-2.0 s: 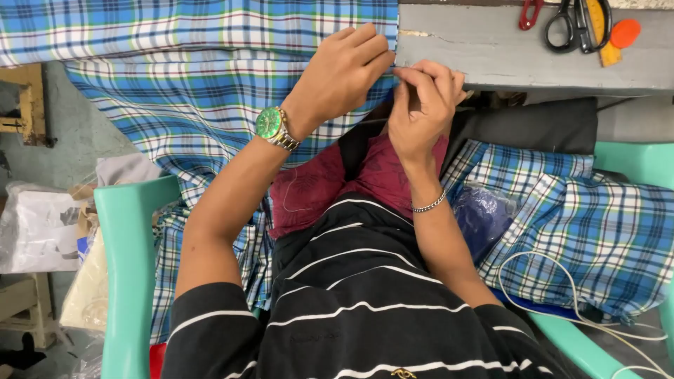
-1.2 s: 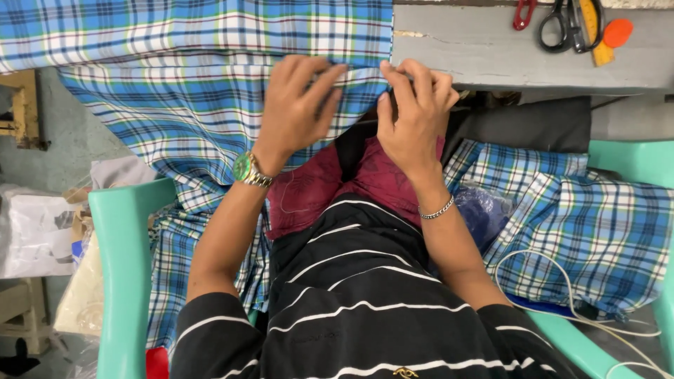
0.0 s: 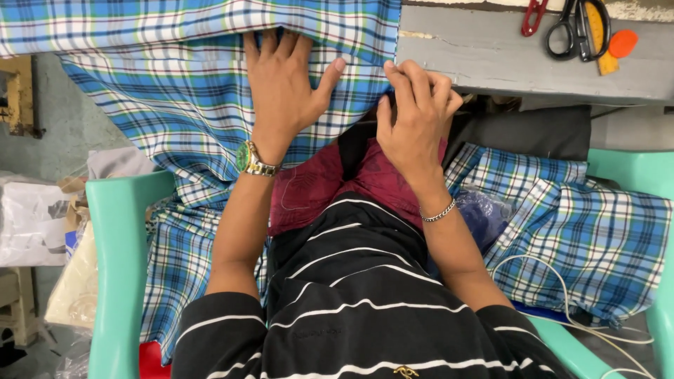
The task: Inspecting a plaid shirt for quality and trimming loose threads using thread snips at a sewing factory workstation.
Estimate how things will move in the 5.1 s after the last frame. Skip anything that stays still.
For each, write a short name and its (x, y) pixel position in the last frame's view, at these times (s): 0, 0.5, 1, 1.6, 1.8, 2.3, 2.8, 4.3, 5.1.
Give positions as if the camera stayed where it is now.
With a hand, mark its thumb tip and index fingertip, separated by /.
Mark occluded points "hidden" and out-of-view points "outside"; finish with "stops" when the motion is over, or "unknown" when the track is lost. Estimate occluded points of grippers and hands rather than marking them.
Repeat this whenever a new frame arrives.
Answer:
blue plaid garment: (223, 79) (222, 75) (216, 74) (218, 74) (219, 73) (216, 71) (207, 52) (207, 67) (226, 74)
left hand: (343, 59)/(310, 48) (353, 63)/(332, 63) (388, 52)/(392, 31) (387, 55)/(393, 32) (388, 54)/(393, 32) (387, 46)/(395, 21) (381, 31)/(393, 1) (353, 121)/(316, 146) outside
right hand: (387, 92)/(385, 69) (390, 96)/(389, 67) (387, 92)/(387, 65) (392, 88)/(384, 66) (398, 84)/(387, 69) (375, 74)/(387, 58) (377, 55)/(388, 47) (384, 62)/(391, 48) (400, 51)/(396, 47)

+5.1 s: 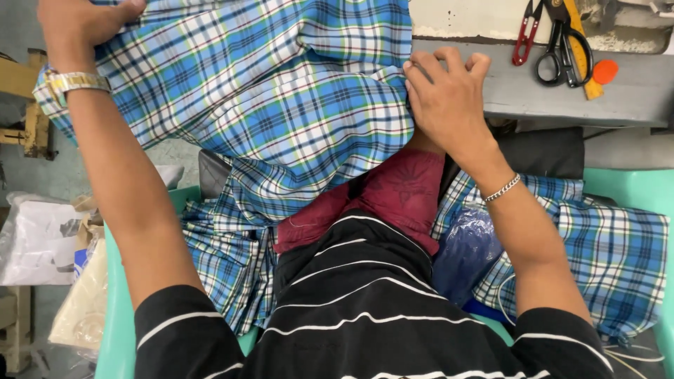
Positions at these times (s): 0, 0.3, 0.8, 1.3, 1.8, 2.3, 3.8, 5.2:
blue plaid garment: (247, 95) (252, 84) (258, 64) (264, 66) (241, 58) (250, 63) (251, 63) (240, 62)
right hand: (412, 74)/(409, 70) (410, 72)/(406, 67) (407, 70)/(404, 66) (401, 74)/(397, 66) (399, 78)/(395, 68) (396, 74)/(397, 66) (395, 71)/(396, 66) (399, 71)/(398, 79)

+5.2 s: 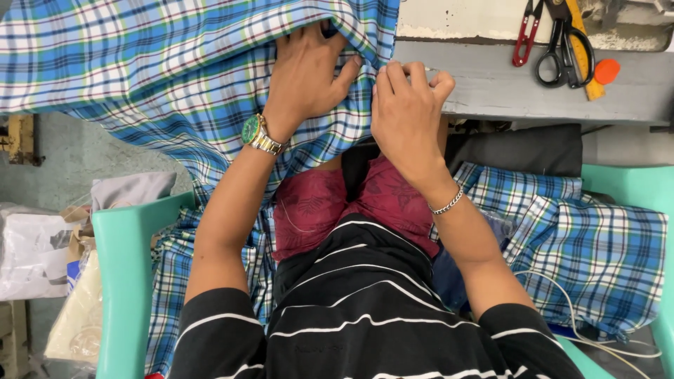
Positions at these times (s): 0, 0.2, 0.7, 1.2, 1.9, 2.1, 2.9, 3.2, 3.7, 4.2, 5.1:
left hand: (356, 58)/(338, 48) (357, 56)/(340, 45) (362, 43)/(343, 29) (385, 54)/(378, 51) (376, 66)/(380, 59) (369, 69)/(378, 58) (387, 58)/(388, 47) (389, 48)/(385, 48) (388, 43)/(382, 51) (386, 36)/(377, 51) (394, 39)/(381, 56)
right hand: (384, 80)/(384, 89) (386, 77)/(386, 91) (385, 64)/(389, 72) (387, 68)/(387, 63) (342, 146)/(349, 122) (345, 143)/(347, 156) (407, 70)/(392, 54) (400, 77)/(385, 74) (397, 93)/(383, 79) (393, 97)/(379, 74) (400, 113)/(380, 85)

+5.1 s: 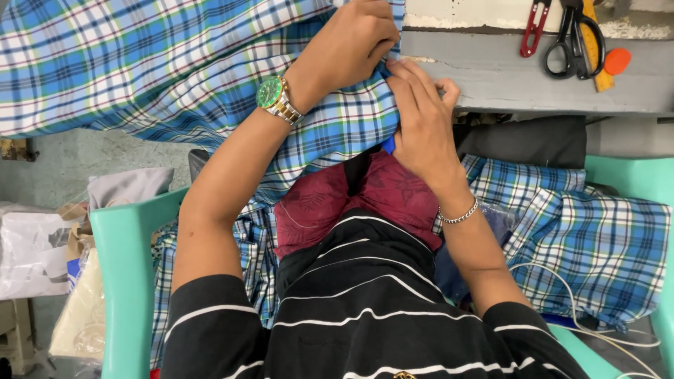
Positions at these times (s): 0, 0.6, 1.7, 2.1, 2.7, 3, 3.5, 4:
left hand: (399, 34)/(386, 51) (398, 23)/(382, 39) (376, 50)/(389, 49) (368, 60)/(389, 53) (371, 57)/(397, 49) (378, 56)/(391, 44) (381, 56)/(396, 50) (375, 62)/(396, 52)
right hand: (406, 111)/(385, 83) (411, 114)/(385, 74) (414, 114)/(394, 82) (415, 101)/(396, 80) (416, 99)/(406, 49) (415, 103)/(406, 64) (403, 119)/(397, 92) (418, 109)/(401, 75)

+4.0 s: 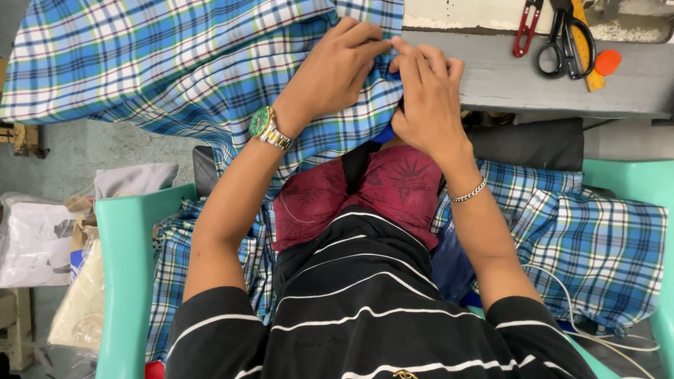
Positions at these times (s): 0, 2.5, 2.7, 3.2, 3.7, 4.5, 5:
blue plaid garment: (216, 76) (240, 65) (222, 65) (230, 60) (231, 57) (234, 56) (238, 57)
right hand: (411, 101)/(395, 68) (411, 45)/(387, 44) (413, 42)/(388, 44) (414, 42)/(389, 42) (411, 41)/(389, 41) (410, 33)/(389, 35) (407, 37)/(389, 39)

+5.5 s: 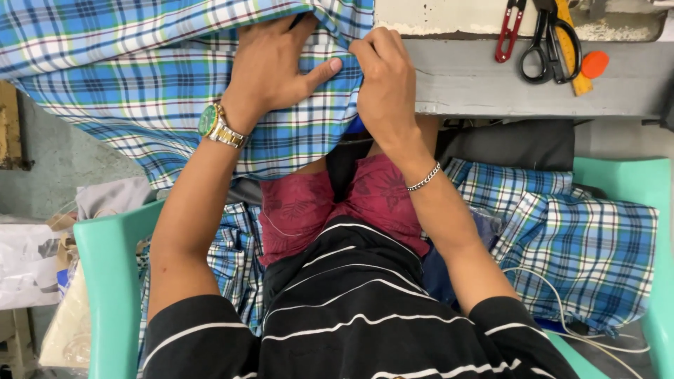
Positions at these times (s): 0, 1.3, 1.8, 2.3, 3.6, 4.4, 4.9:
blue plaid garment: (200, 76) (194, 85) (191, 86) (180, 92) (187, 83) (211, 82) (206, 85)
right hand: (369, 51)/(354, 53) (365, 86)/(351, 56) (364, 95)/(351, 55) (361, 97)/(353, 47) (453, 93)/(449, 82) outside outside

